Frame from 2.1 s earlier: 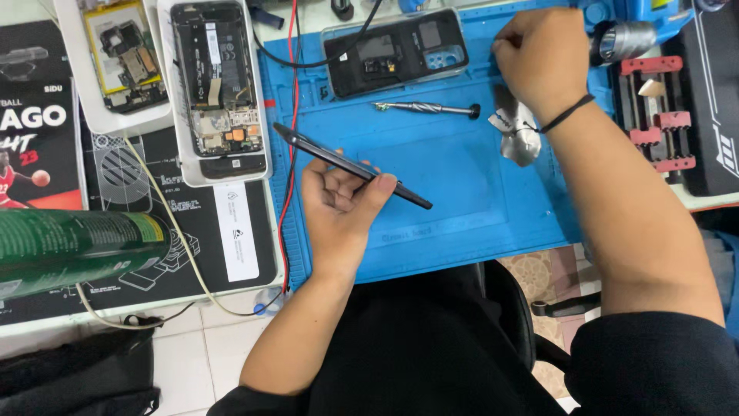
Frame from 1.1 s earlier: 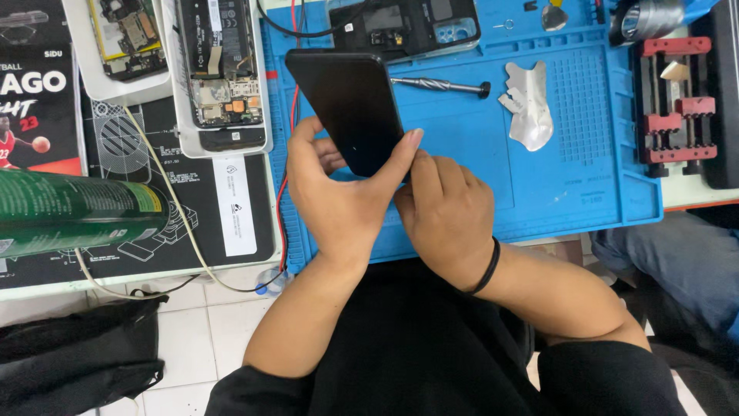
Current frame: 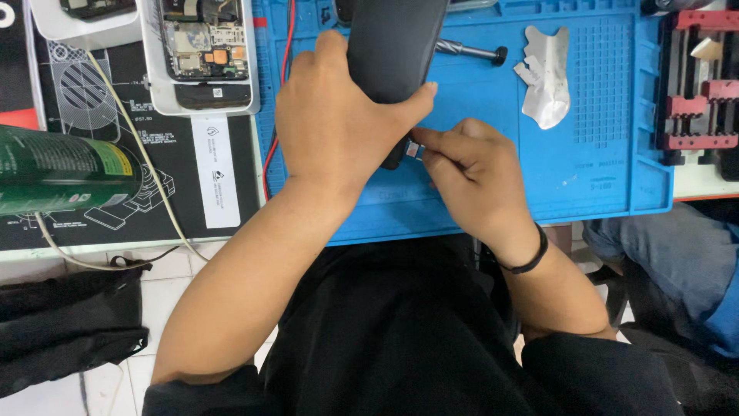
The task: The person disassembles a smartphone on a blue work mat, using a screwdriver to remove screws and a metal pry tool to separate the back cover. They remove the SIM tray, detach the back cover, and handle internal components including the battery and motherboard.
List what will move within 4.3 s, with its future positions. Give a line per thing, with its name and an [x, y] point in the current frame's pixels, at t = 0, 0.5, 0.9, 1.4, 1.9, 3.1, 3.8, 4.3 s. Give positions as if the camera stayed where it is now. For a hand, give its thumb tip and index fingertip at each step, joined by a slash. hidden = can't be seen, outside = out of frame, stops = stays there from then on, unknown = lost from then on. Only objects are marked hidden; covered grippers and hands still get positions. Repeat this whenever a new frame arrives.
black smartphone: [393, 55] [384, 57] [362, 76] [307, 103] [322, 111] [328, 116] [326, 115] [323, 113]
black SIM tray: [417, 150] [429, 149] [464, 113] [468, 105] [468, 105] [460, 111] [466, 109] [460, 110]
small white SIM card: [412, 149] [429, 156] [441, 161] hidden hidden hidden hidden hidden
left hand: [426, 89]/[349, 67] [420, 85]/[343, 69] [399, 125]/[346, 91] [334, 143]/[326, 88] [349, 162]/[333, 91] [362, 176]/[339, 101] [358, 172]/[336, 95] [355, 172]/[334, 97]
right hand: [434, 156]/[413, 132] [449, 152]/[431, 133] [478, 112]/[481, 98] [451, 162]/[447, 153] [491, 118]/[491, 100] [472, 118]/[475, 103] [500, 110]/[498, 98] [466, 118]/[467, 97]

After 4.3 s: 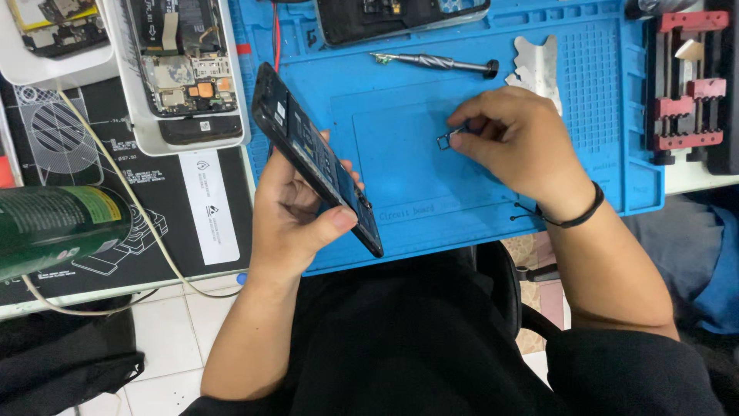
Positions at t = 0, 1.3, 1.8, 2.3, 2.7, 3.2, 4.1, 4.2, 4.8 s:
black smartphone: [316, 157] [309, 149] [320, 96] [360, 99] [372, 92] [376, 98] [374, 99] [374, 99] [384, 93]
left hand: [353, 216]/[326, 137] [346, 192]/[318, 128] [368, 130]/[319, 101] [415, 142]/[351, 98] [425, 143]/[360, 99] [417, 125]/[365, 90] [417, 132]/[366, 91] [418, 133]/[365, 91] [404, 131]/[362, 91]

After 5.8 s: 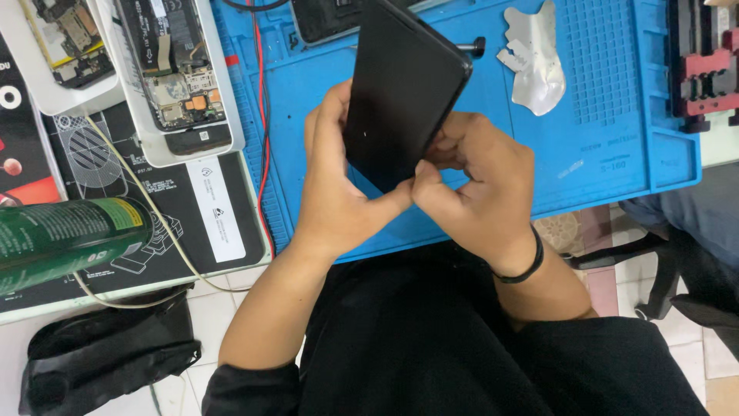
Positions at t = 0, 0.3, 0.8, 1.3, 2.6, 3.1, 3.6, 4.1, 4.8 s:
black smartphone: [401, 95] [414, 103] [411, 123] [402, 128] [426, 148] [425, 152] [429, 155] [412, 148] [408, 134]
left hand: [421, 180]/[356, 87] [418, 188]/[365, 92] [401, 191]/[366, 92] [414, 192]/[370, 87] [414, 200]/[413, 98] [402, 194]/[421, 100] [392, 188]/[432, 104] [376, 155]/[436, 107] [386, 139]/[435, 123]
right hand: [423, 163]/[433, 127] [440, 160]/[503, 60] [476, 146]/[501, 114] [460, 155]/[477, 113] [515, 192]/[490, 148] [511, 189]/[484, 141] [520, 169]/[490, 125] [504, 178]/[481, 134] [495, 189]/[470, 159]

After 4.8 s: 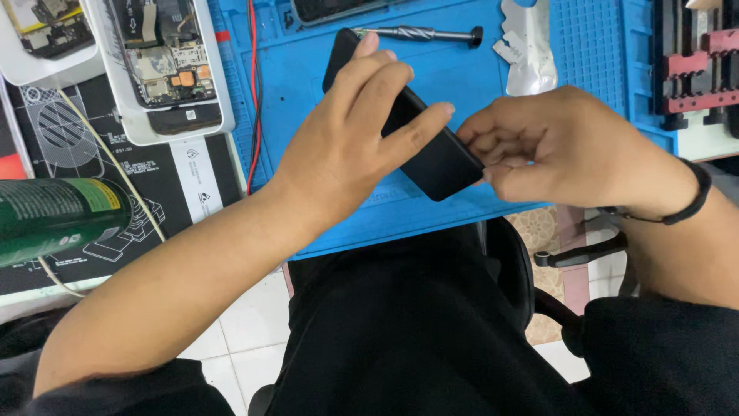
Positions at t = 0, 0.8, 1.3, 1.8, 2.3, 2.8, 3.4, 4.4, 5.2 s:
black smartphone: [406, 119] [399, 117] [404, 116] [370, 103] [372, 109] [379, 114] [406, 128] [396, 121] [366, 149]
small dark phone side button: hidden hidden hidden hidden hidden hidden [455, 129] [480, 131] hidden
left hand: [384, 123]/[438, 106] [396, 114]/[464, 109] [359, 122]/[430, 88] [436, 162]/[363, 64] [434, 163]/[331, 62] [435, 174]/[341, 69] [443, 208]/[379, 85] [441, 190]/[363, 79] [409, 210]/[351, 91]
right hand: [491, 176]/[467, 146] [452, 174]/[454, 140] [451, 169]/[442, 125] [423, 192]/[422, 145] [437, 118]/[454, 75] [439, 123]/[454, 84] [453, 157]/[475, 135] [484, 129]/[527, 81] outside

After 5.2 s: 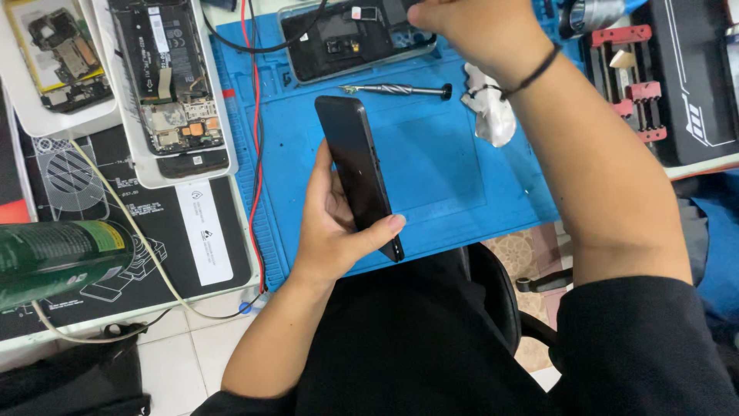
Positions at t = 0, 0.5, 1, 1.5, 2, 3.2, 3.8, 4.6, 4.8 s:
black smartphone: [359, 173] [358, 170] [349, 172] [337, 161] [343, 153] [352, 149] [343, 155] [323, 166] [335, 176]
left hand: [399, 224]/[345, 127] [398, 221]/[340, 123] [391, 220]/[335, 125] [383, 204]/[324, 124] [377, 187]/[319, 112] [388, 220]/[321, 112] [386, 214]/[307, 112] [345, 241]/[369, 165] [339, 236]/[370, 181]
right hand: [413, 15]/[423, 12] [425, 15]/[448, 35] outside [435, 255]/[439, 213] [402, 217]/[393, 193] [400, 211]/[398, 181] [401, 229]/[395, 195] [347, 269]/[353, 233] [360, 220]/[368, 188]

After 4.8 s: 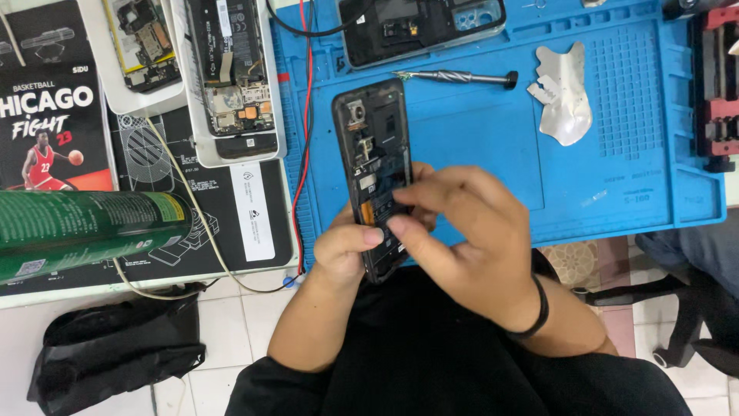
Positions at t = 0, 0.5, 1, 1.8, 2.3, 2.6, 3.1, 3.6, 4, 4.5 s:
black smartphone: [376, 176] [399, 188] [387, 171] [377, 153] [385, 153] [384, 155] [388, 156] [399, 158] [405, 157] [411, 161]
left hand: [374, 237]/[414, 182] [385, 248]/[425, 176] [417, 231]/[356, 111] [430, 209]/[329, 110] [438, 214]/[342, 108] [434, 215]/[346, 107] [432, 214]/[348, 106] [439, 220]/[355, 107] [446, 219]/[365, 106] [446, 220]/[371, 111]
right hand: [395, 224]/[405, 194] [394, 201]/[404, 175] [429, 221]/[430, 185] [436, 235]/[428, 197] [438, 229]/[433, 193] [435, 225]/[431, 201] [430, 232]/[429, 207] [449, 174]/[451, 133] [448, 160]/[458, 131] [458, 161]/[449, 78]

